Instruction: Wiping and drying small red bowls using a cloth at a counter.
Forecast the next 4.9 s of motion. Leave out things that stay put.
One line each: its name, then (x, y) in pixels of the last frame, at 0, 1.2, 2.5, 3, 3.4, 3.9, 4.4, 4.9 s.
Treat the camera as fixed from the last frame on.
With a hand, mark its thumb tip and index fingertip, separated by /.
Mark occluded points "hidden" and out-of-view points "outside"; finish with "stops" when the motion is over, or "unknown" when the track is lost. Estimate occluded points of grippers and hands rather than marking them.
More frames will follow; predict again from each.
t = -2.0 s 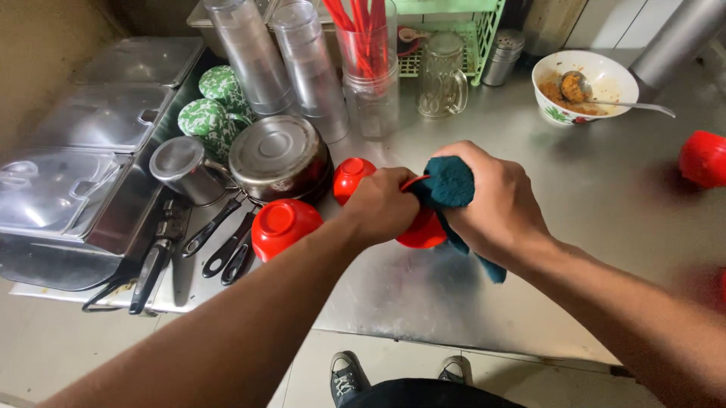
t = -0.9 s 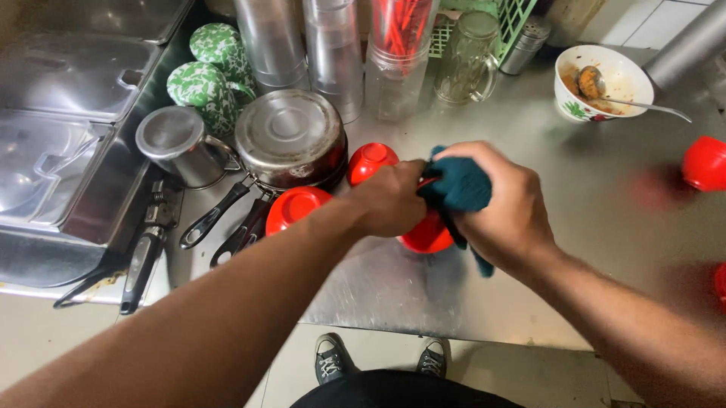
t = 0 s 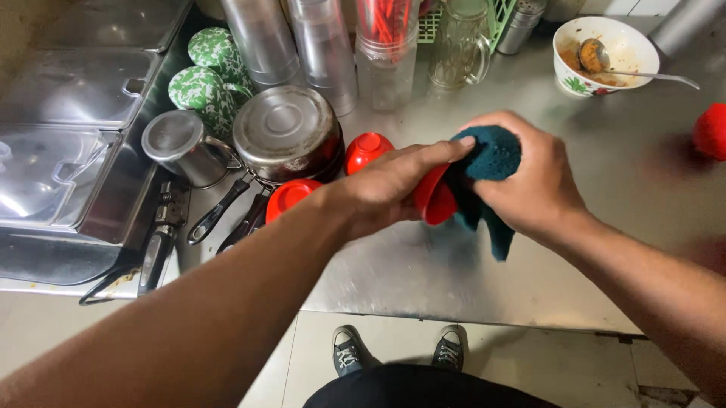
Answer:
dark teal cloth: (484, 170) (555, 255) (540, 240) (531, 221) (446, 179) (410, 177) (412, 202) (429, 185)
small red bowl: (434, 193) (360, 157) (353, 152) stops
small red bowl: hidden (462, 177) (461, 183) (426, 132) (413, 136) (393, 211) (387, 164) (391, 192)
left hand: (462, 138)/(476, 164) (380, 167)/(374, 124) (452, 225)/(475, 157) (451, 157)/(420, 111) (407, 134)/(417, 110) (388, 186)/(387, 184) (372, 165)/(382, 162) (386, 181)/(387, 197)
right hand: (469, 171)/(472, 129) (525, 242)/(504, 215) (538, 212)/(537, 196) (529, 197)/(526, 177) (433, 159)/(429, 141) (411, 183)/(397, 149) (421, 174)/(422, 160) (411, 170)/(411, 139)

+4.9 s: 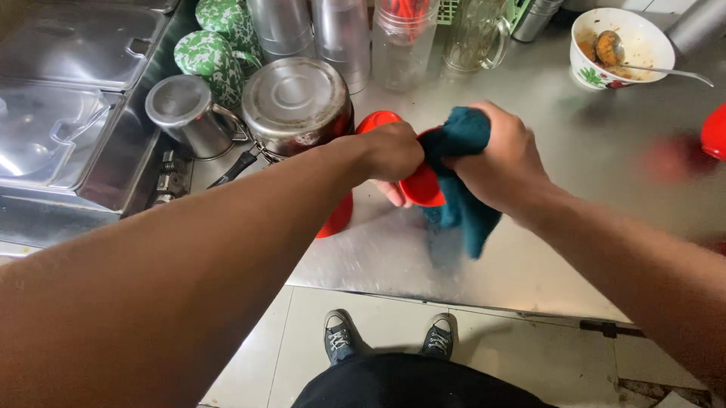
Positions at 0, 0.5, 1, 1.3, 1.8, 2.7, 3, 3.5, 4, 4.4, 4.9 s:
dark teal cloth: (463, 170) (458, 158) (456, 177) (471, 141) (444, 151) (429, 157) (422, 127) (433, 165) (456, 151) (472, 173) (484, 180)
small red bowl: (422, 176) (433, 189) (432, 135) (433, 166) (415, 177) (414, 99) (397, 166) (395, 185) (426, 179) (446, 145) (466, 143)
left hand: (414, 164)/(412, 181) (424, 162)/(407, 169) (411, 130)/(405, 135) (424, 136)/(409, 127) (409, 153)/(398, 134) (395, 104)/(397, 103) (397, 140)/(395, 122) (401, 165)/(393, 146) (421, 150)/(426, 154) (429, 130)/(432, 125) (443, 144)/(440, 140)
right hand: (444, 154)/(447, 121) (456, 163)/(447, 134) (459, 152)/(463, 128) (446, 141)/(448, 110) (436, 153)/(423, 121) (422, 127)/(423, 114) (413, 137)/(402, 96) (418, 164)/(415, 134) (446, 150)/(449, 122) (470, 143)/(469, 120) (485, 150)/(486, 127)

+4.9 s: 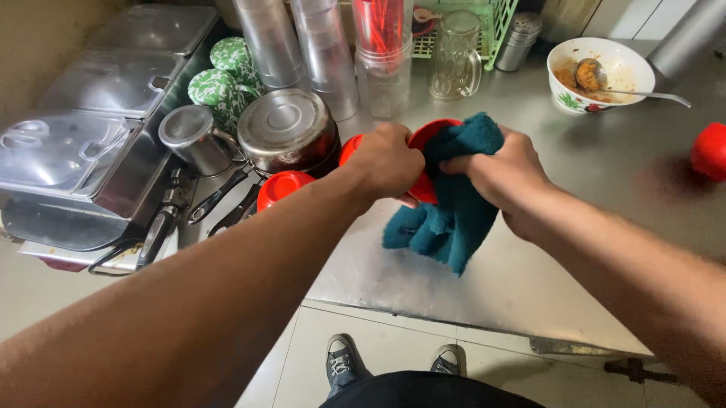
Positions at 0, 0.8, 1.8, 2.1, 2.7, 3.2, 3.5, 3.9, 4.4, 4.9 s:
dark teal cloth: (451, 195) (458, 183) (528, 120) (523, 135) (594, 169) (566, 181) (510, 164) (499, 166) (474, 153) (453, 129)
small red bowl: (429, 159) (407, 179) (373, 162) stops
small red bowl: (456, 192) (456, 192) (456, 192) (456, 192) (462, 199) (448, 199) (451, 168) (475, 140) (458, 110) (428, 101)
left hand: (414, 161)/(416, 159) (440, 119)/(446, 170) (377, 189)/(386, 144) (375, 189)/(380, 144) (473, 239)/(473, 176) (466, 226)/(436, 168) (464, 137)/(451, 140) (472, 116)/(465, 112) (442, 119)/(431, 125) (412, 109)/(412, 107)
right hand: (450, 166)/(453, 146) (440, 169)/(438, 140) (525, 88)/(540, 64) (521, 102)/(543, 75) (576, 143)/(594, 96) (547, 164)/(545, 129) (493, 156)/(495, 123) (485, 143)/(486, 123) (474, 124)/(483, 115) (445, 107)/(459, 71)

